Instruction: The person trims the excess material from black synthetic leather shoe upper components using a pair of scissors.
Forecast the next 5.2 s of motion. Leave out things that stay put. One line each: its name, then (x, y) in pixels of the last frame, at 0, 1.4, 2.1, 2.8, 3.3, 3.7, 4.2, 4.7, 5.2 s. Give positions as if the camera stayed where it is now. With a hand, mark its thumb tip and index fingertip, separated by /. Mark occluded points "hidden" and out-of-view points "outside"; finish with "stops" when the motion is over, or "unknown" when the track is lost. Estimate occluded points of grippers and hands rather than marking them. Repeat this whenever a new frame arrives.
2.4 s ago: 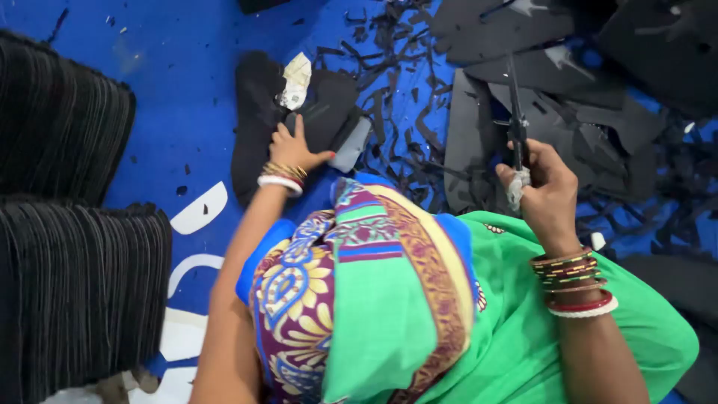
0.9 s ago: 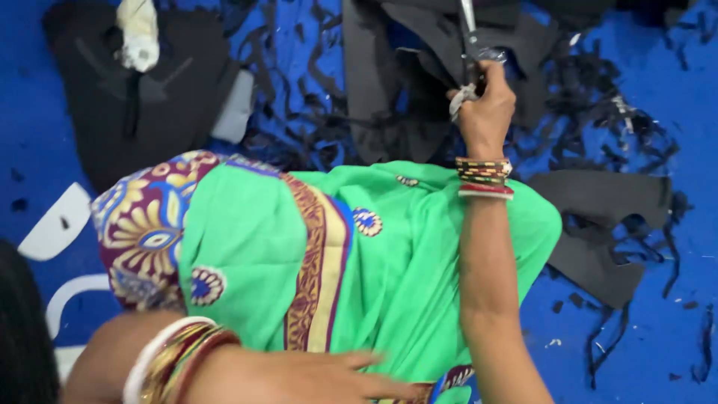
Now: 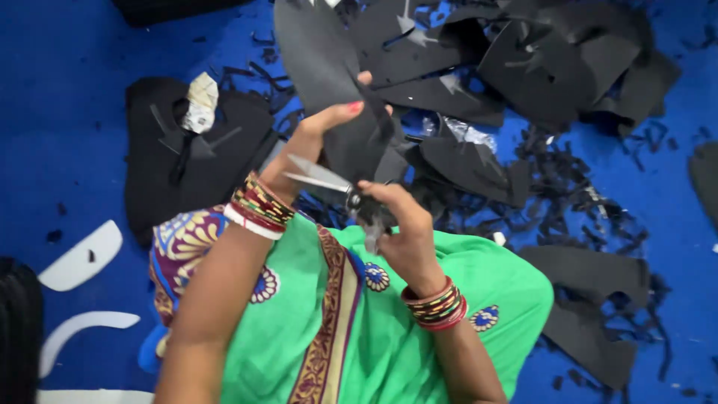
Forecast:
scissors with cloth-wrapped handle: (350, 198) (396, 180) (398, 197) (409, 188) (392, 176) (389, 176) (390, 180) stops
black synthetic leather shoe upper: (334, 90) (310, 110) (313, 146) (326, 138) (303, 124) (312, 121) (310, 115) (324, 136) (329, 135)
left hand: (350, 107)/(370, 77) (304, 140)/(313, 131) (299, 157)/(310, 145) (321, 146)/(334, 127) (307, 145)/(329, 113) (312, 157)/(333, 121) (293, 141)/(325, 114) (306, 159)/(327, 158) (314, 146)/(317, 130)
right hand: (367, 223)/(367, 191) (415, 202)/(416, 185) (416, 204)/(415, 192) (412, 209)/(420, 193) (405, 201)/(411, 181) (388, 202)/(404, 180) (407, 207)/(407, 185) (409, 198)/(412, 180) (403, 199)/(408, 185)

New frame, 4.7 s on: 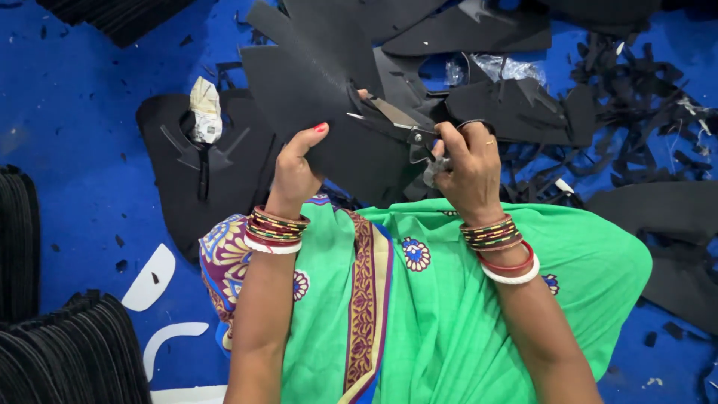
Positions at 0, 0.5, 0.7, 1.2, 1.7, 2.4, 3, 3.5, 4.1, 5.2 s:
scissors with cloth-wrapped handle: (417, 136) (416, 135) (418, 133) (433, 130) (441, 129) (483, 106) (469, 134) (445, 151) (450, 143) (439, 144)
black synthetic leather shoe upper: (331, 99) (332, 97) (337, 92) (356, 86) (407, 159) (436, 120) (383, 122) (375, 124) (376, 109) (347, 105)
left hand: (317, 129)/(340, 122) (317, 114)/(319, 94) (332, 124)/(330, 104) (357, 125)/(361, 112) (359, 113)/(425, 130) (423, 179)/(434, 139) (354, 137)/(355, 136) (346, 159)/(358, 142) (375, 149)/(378, 136) (348, 116)/(362, 96)
right hand: (441, 148)/(440, 127) (433, 151)/(435, 134) (438, 153)/(440, 134) (434, 151)/(443, 137) (433, 171)/(442, 145) (456, 159)/(475, 130) (455, 168)/(482, 136) (461, 176)/(459, 143) (477, 175)/(464, 142) (466, 175)/(454, 145)

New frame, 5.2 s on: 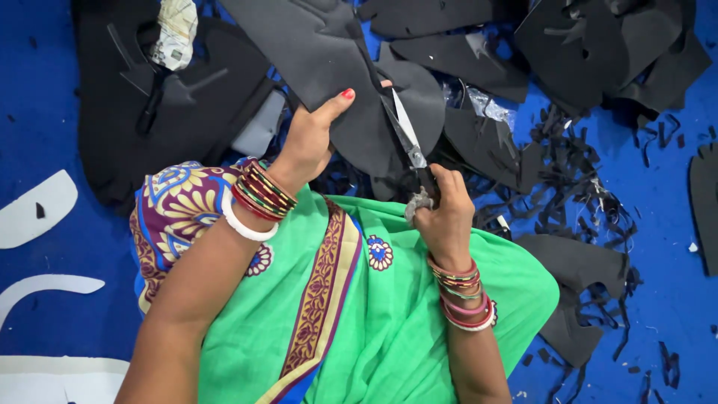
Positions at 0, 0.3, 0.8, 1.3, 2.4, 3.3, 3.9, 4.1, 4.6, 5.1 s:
scissors with cloth-wrapped handle: (416, 158) (415, 157) (410, 155) (413, 153) (462, 114) (451, 118) (411, 154) (414, 148) (414, 145) (418, 143)
black synthetic leather shoe upper: (353, 81) (353, 76) (345, 76) (357, 80) (397, 102) (379, 107) (364, 98) (363, 97) (353, 88) (366, 89)
left hand: (351, 93)/(371, 78) (350, 92)/(367, 74) (353, 92)/(380, 80) (366, 98)/(387, 84) (411, 168)/(424, 134) (375, 137)/(399, 135) (342, 108)/(363, 111) (341, 111)/(362, 115) (349, 117)/(366, 113) (353, 116)/(382, 116)
right hand: (427, 196)/(431, 166) (425, 198)/(432, 163) (418, 200)/(424, 164) (414, 199)/(427, 165) (422, 146)/(453, 127) (422, 152)/(442, 133) (408, 195)/(423, 161) (414, 188)/(425, 160) (416, 181)/(435, 153) (416, 174)/(427, 154)

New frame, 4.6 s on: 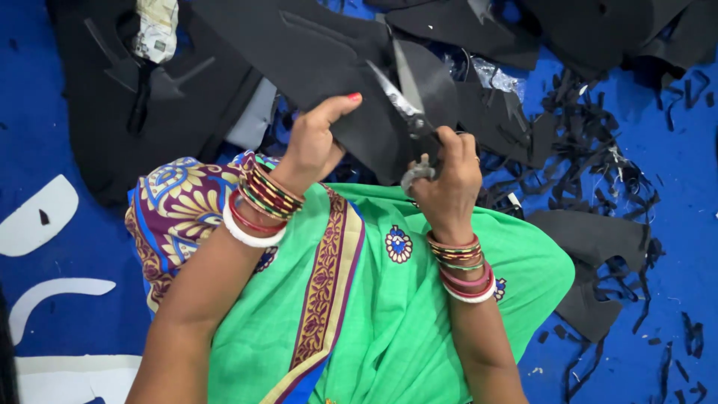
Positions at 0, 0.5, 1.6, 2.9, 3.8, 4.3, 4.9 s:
scissors with cloth-wrapped handle: (417, 123) (421, 121) (490, 102) (529, 116) (464, 95) (527, 105) (466, 118)
black synthetic leather shoe upper: (342, 70) (354, 69) (129, 62) (141, 79) stops
black synthetic leather shoe upper: hidden hidden hidden (406, 131) (353, 84) (413, 122) (338, 68)
left hand: (347, 100)/(365, 94) (350, 99)/(381, 96) (205, 119)/(152, 94) (324, 129)/(332, 124) (306, 39)/(355, 44) (362, 126)/(395, 150) (285, 11)/(366, 36)
right hand: (422, 161)/(439, 130) (422, 154)/(432, 132) (457, 137)/(477, 126) (484, 115)/(516, 124) (430, 133)/(454, 117) (483, 116)/(509, 100) (431, 145)/(473, 119)

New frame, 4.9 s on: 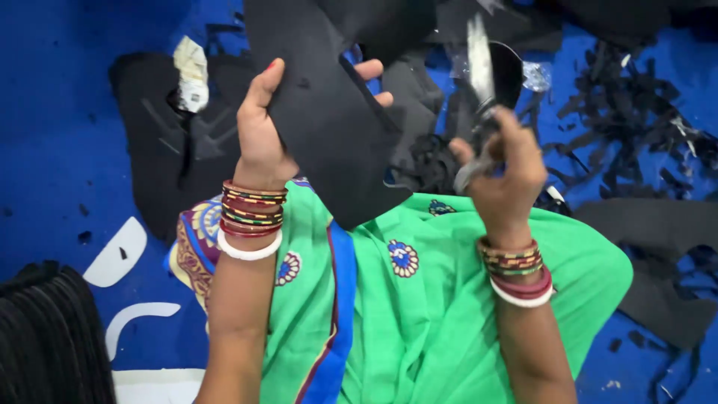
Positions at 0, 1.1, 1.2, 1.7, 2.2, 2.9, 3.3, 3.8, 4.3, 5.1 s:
scissors with cloth-wrapped handle: (486, 112) (427, 141) (426, 143) (424, 144) (425, 134) (429, 146) (425, 147) (424, 144) (427, 139) (415, 144)
black synthetic leather shoe upper: (334, 95) (316, 114) (315, 115) (321, 115) (327, 87) (317, 103) (314, 104) (313, 108) (313, 114) (305, 119)
left hand: (272, 58)/(357, 57) (248, 39)/(330, 37) (248, 40)/(333, 39) (251, 44)/(334, 47) (282, 81)/(347, 45) (269, 70)/(337, 61) (277, 65)/(341, 67) (274, 92)/(340, 71) (274, 73)/(344, 67) (253, 70)/(327, 86)
right hand: (452, 146)/(493, 112) (431, 161)/(445, 130) (431, 160)/(441, 129) (424, 174)/(434, 146) (424, 158)/(443, 129) (432, 167)/(442, 137) (439, 170)/(437, 136) (427, 163)/(436, 134) (445, 159)/(439, 125) (430, 162)/(427, 132)

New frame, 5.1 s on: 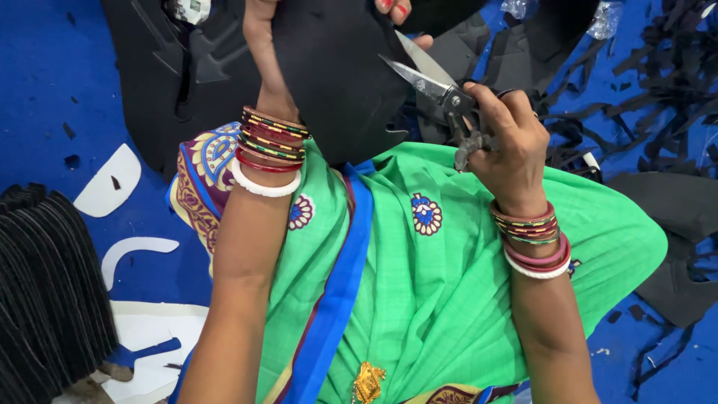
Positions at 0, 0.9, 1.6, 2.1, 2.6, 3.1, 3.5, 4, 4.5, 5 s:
scissors with cloth-wrapped handle: (454, 100) (449, 100) (458, 88) (463, 87) (466, 90) (467, 89) (474, 81) (460, 92) (467, 88) (468, 86)
black synthetic leather shoe upper: (337, 56) (335, 61) (354, 59) (365, 60) (370, 64) (383, 55) (397, 51) (371, 42) (399, 32) (383, 50)
left hand: outside/(367, 15) outside outside outside/(397, 9) outside/(399, 5) outside (368, 27)/(411, 19) outside outside outside
right hand: (466, 123)/(472, 86) (460, 124)/(468, 86) (472, 112)/(478, 75) (480, 110)/(486, 76) (485, 115)/(488, 80) (490, 123)/(491, 86) (496, 121)/(495, 83) (457, 124)/(477, 94) (470, 124)/(486, 90) (456, 127)/(478, 98)

